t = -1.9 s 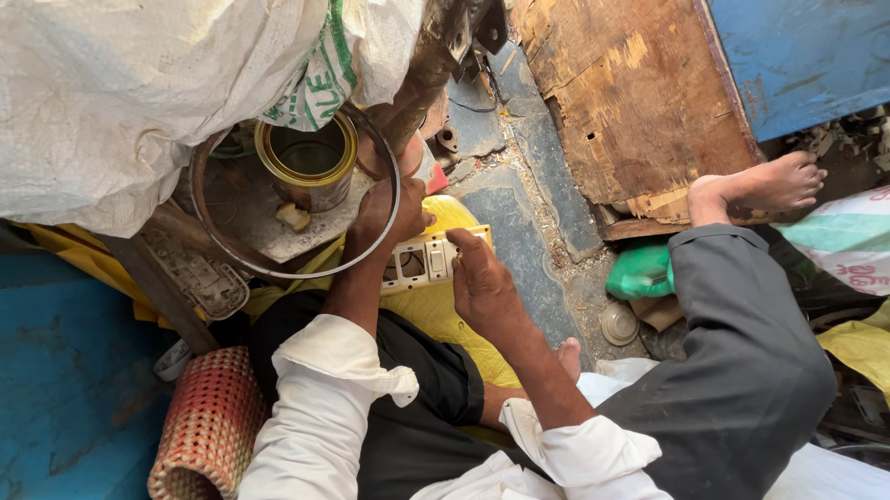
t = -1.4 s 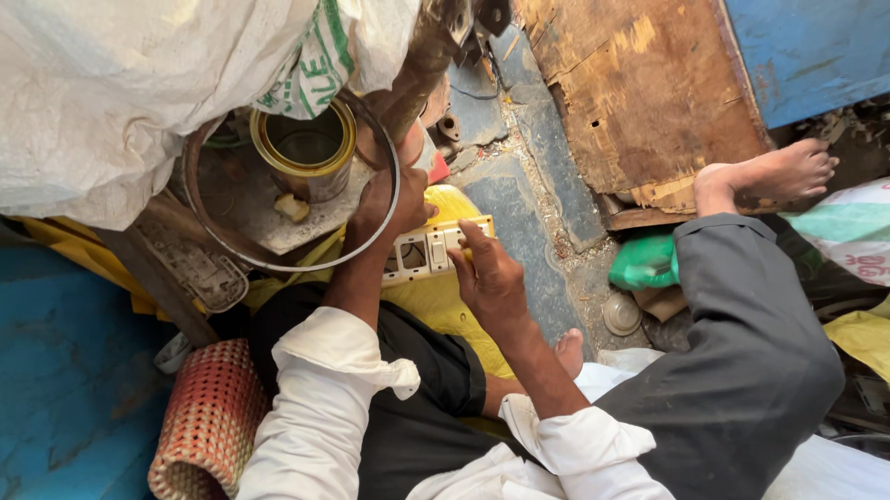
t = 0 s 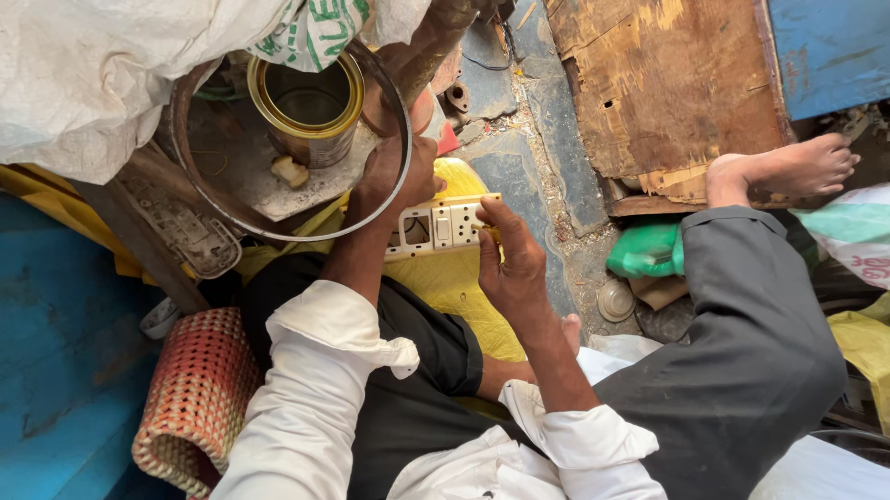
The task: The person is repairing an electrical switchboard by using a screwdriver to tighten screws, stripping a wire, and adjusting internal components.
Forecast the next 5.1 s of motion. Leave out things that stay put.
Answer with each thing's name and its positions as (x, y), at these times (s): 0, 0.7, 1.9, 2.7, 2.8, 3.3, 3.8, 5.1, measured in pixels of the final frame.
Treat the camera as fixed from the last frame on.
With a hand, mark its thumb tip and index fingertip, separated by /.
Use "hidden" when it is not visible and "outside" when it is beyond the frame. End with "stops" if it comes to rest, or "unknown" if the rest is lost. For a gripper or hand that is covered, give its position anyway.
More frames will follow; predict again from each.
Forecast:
yellow-handled screwdriver: (492, 233) (510, 242) (489, 236) (488, 242) (491, 240) (481, 240) (471, 240) (474, 237)
left hand: (442, 189)/(418, 163) (453, 218)/(436, 175) (455, 217)/(441, 169) (456, 214)/(437, 173) (456, 216)/(439, 171) (456, 217)/(440, 169) (456, 214)/(438, 170) (453, 214)/(443, 164)
right hand: (479, 234)/(486, 204) (495, 236)/(518, 205) (471, 232)/(491, 202) (470, 240)/(491, 212) (471, 242)/(491, 214) (466, 249)/(468, 223) (456, 239)/(468, 208) (453, 234)/(471, 213)

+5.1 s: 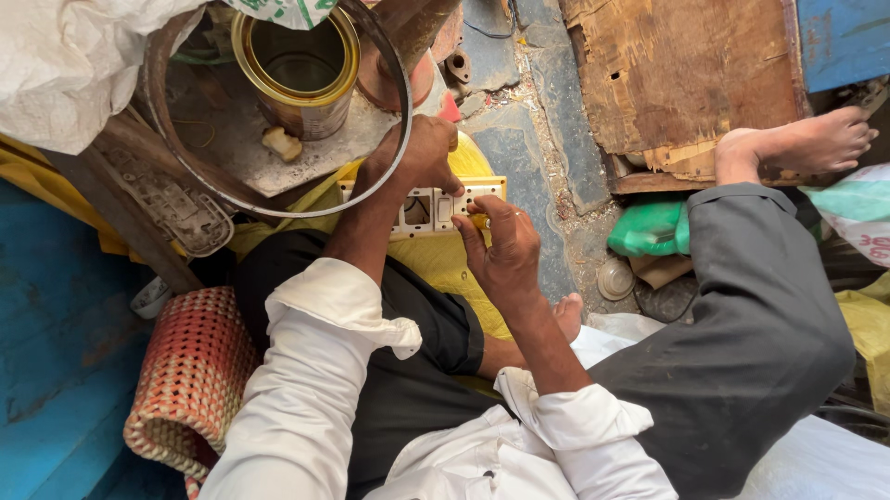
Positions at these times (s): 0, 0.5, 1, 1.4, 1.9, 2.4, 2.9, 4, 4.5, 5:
yellow-handled screwdriver: (478, 221) (476, 222) (493, 227) (511, 220) (497, 216) (485, 213) (527, 214) (497, 217) (497, 226) (512, 225)
right hand: (456, 218)/(475, 196) (462, 219)/(471, 200) (467, 225)/(483, 197) (491, 215)/(516, 185) (474, 211)/(495, 184) (470, 213)/(486, 183) (504, 209)/(535, 186) (483, 221)/(503, 188) (484, 220)/(501, 198) (491, 218)/(507, 194)

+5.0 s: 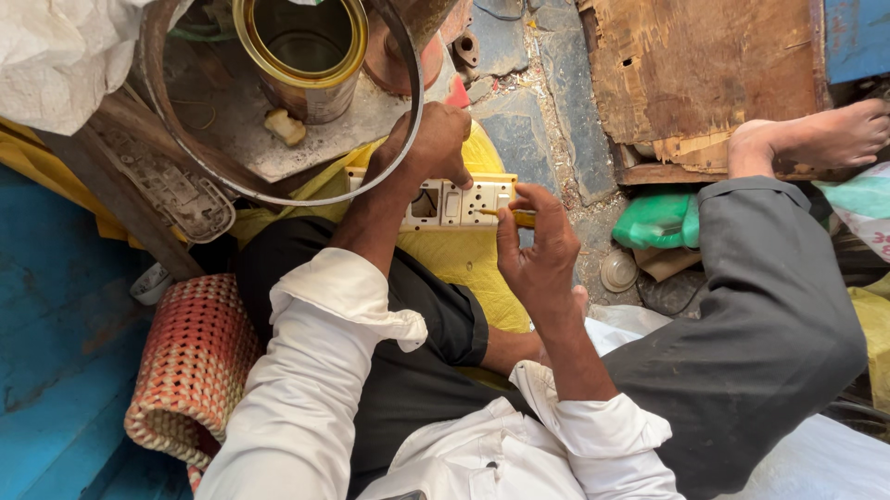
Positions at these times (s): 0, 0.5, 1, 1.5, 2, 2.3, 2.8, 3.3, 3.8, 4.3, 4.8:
yellow-handled screwdriver: (521, 218) (502, 220) (488, 213) (512, 214) (498, 219) (483, 221) (491, 220) (486, 219) stops
right hand: (499, 210)/(518, 186) (486, 212)/(502, 188) (474, 208)/(489, 180) (489, 211)/(516, 181) (482, 219)/(499, 192) (479, 224)/(482, 196) (476, 223)/(484, 190) (472, 219)/(488, 186) (473, 218)/(493, 186) (471, 216)/(489, 188) (481, 225)/(490, 190)

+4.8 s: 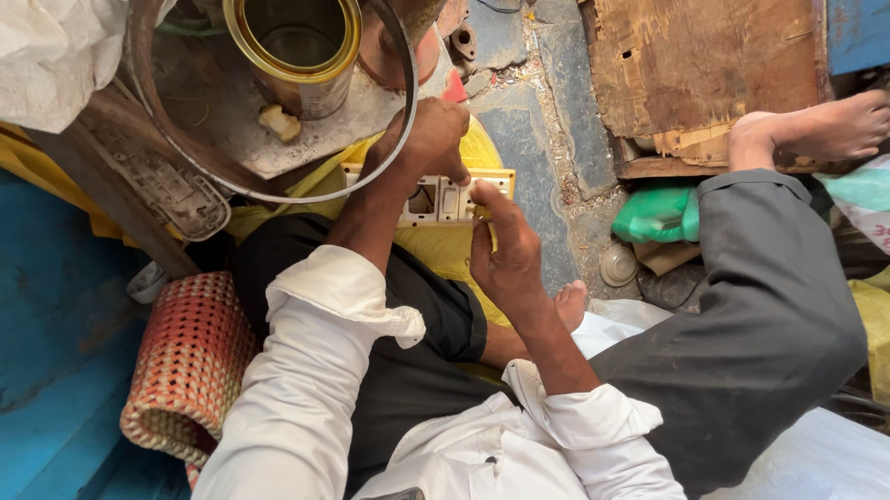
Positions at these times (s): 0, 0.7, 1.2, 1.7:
right hand: (478, 222)/(487, 187) (466, 207)/(489, 184) (464, 212)/(488, 197) (470, 218)/(491, 196)

